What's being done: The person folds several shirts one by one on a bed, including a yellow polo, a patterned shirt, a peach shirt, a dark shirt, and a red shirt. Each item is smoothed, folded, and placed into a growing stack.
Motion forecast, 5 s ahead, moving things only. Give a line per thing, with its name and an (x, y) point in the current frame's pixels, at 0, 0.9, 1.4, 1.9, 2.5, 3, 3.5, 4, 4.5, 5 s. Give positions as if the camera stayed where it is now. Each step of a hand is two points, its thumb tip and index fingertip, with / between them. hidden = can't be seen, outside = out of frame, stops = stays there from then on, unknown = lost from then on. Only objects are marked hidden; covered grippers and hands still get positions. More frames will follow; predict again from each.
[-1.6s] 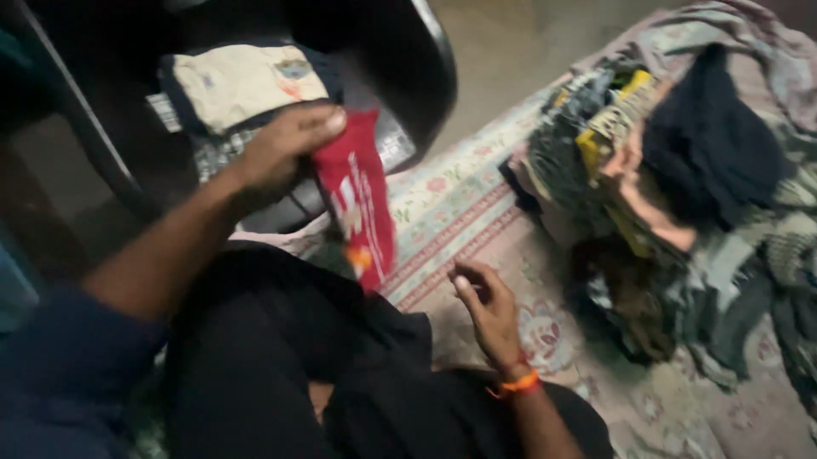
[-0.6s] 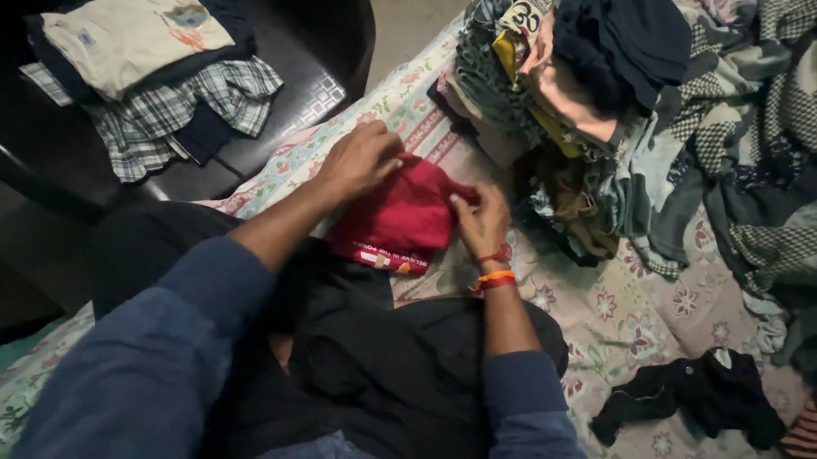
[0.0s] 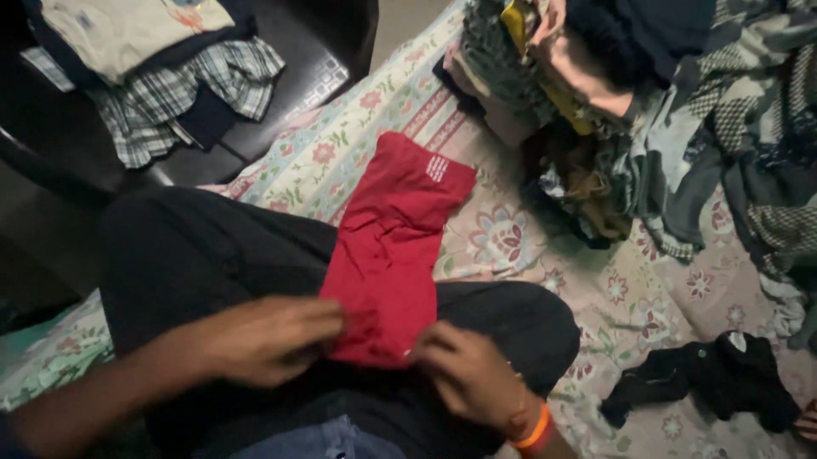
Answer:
red printed T-shirt: (389, 249) (391, 254) (376, 113) (405, 177) (396, 179) (382, 170) (371, 167) (380, 181) (378, 164) (391, 169)
left hand: (318, 362)/(340, 332) (273, 247)/(270, 244) (149, 165)/(157, 141) (450, 385)/(463, 343) (356, 122)/(342, 98) (362, 64)/(356, 70) (339, 28)/(336, 31) (337, 79)/(323, 57) (301, 259)/(310, 208) (285, 201)/(310, 185)
right hand: (426, 368)/(412, 352) (529, 310)/(524, 293) (527, 31)/(546, 8) (556, 141)/(556, 115) (496, 202)/(494, 167) (508, 187)/(514, 174) (504, 197)/(508, 182) (509, 195)/(510, 179) (422, 253)/(400, 224) (439, 279)/(444, 269)

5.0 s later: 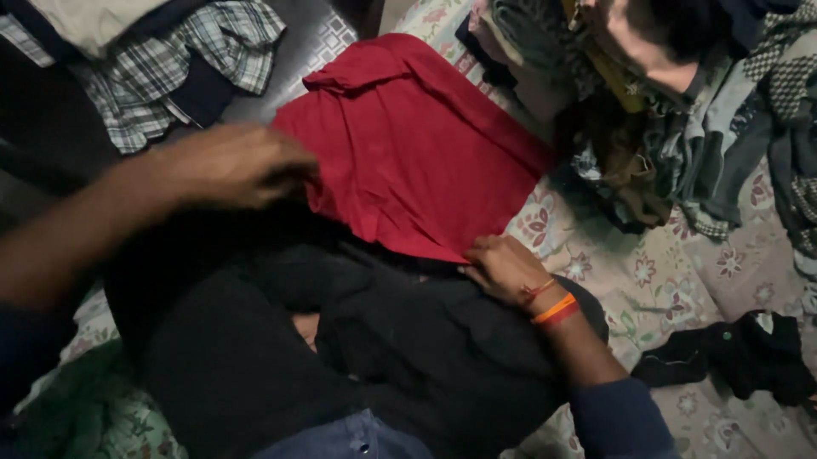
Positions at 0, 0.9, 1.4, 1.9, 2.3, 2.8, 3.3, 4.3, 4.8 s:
red printed T-shirt: (408, 147) (424, 137) (422, 127) (403, 120) (401, 128) (395, 134) (401, 144) (371, 157) (366, 155)
left hand: (288, 192)/(316, 169) (325, 89)/(344, 62) (321, 97)/(301, 108) (285, 95)/(271, 93) (275, 89)/(261, 79) (265, 99)/(256, 88) (244, 120)/(241, 102) (283, 75)/(290, 63) (323, 70)/(303, 59)
right hand: (461, 267)/(465, 255) (477, 240)/(489, 228) (491, 215)/(521, 208) (516, 198)/(526, 193) (493, 212)/(511, 202) (471, 261)/(471, 253) (465, 239)/(474, 231) (355, 78)/(360, 78) (368, 84)/(384, 68)

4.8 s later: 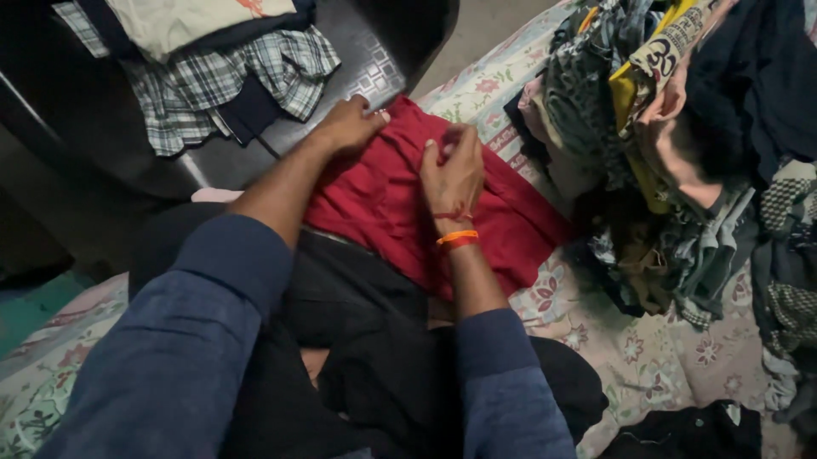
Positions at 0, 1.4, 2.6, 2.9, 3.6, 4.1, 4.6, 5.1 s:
red printed T-shirt: (411, 201) (426, 210) (438, 208) (430, 203) (423, 193) (414, 193) (415, 190) (444, 210)
left hand: (384, 115)/(365, 100) (334, 158)/(328, 132) (506, 332)/(509, 318) (494, 317)/(495, 305) (430, 277)/(425, 253) (459, 311)/(471, 283) (464, 304)/(466, 278) (469, 303)/(474, 273)
right hand: (434, 142)/(452, 131) (513, 235)/(524, 220) (556, 220)/(572, 209) (553, 215)/(571, 204) (536, 164)/(533, 157) (532, 185)/(548, 181) (532, 189)/(548, 188) (554, 183)/(572, 174)

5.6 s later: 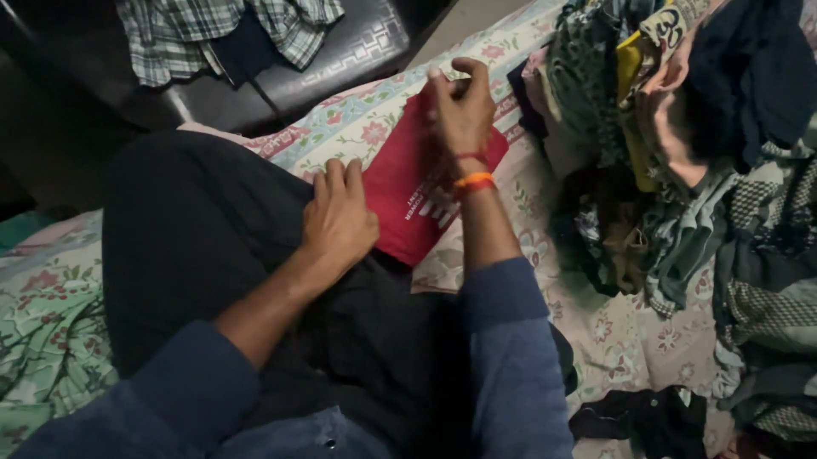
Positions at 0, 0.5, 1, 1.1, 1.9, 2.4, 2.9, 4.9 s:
red printed T-shirt: (415, 179) (433, 171) (425, 193) (441, 153) (468, 187) (458, 193) (484, 198) (796, 297)
left hand: (371, 212)/(357, 169) (391, 204)/(377, 176) (393, 213)/(388, 177) (407, 231)/(413, 193) (414, 273)/(443, 248) (443, 160)/(432, 113) (480, 130)/(472, 124) outside
right hand: (439, 78)/(457, 70) (411, 144)/(467, 121) (442, 94)/(454, 84) (480, 91)/(488, 69) (502, 217)/(514, 204) (437, 250)/(438, 250) (488, 259)/(482, 243) (719, 333)/(720, 329)

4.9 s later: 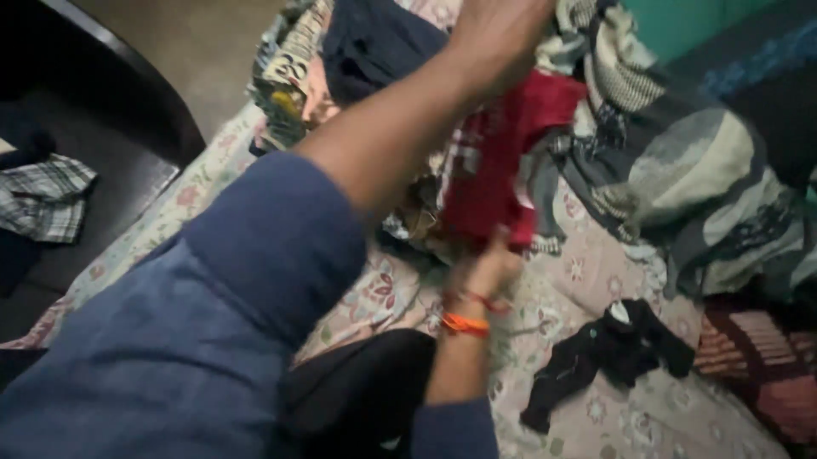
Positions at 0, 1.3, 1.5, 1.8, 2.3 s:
red printed T-shirt: (495, 159) (437, 169) stops
left hand: (514, 60)/(528, 37) outside outside outside outside
right hand: (502, 223)/(514, 216) (216, 339)/(216, 325) (200, 340)/(203, 329) (192, 339)/(193, 322) (197, 342)/(197, 320)

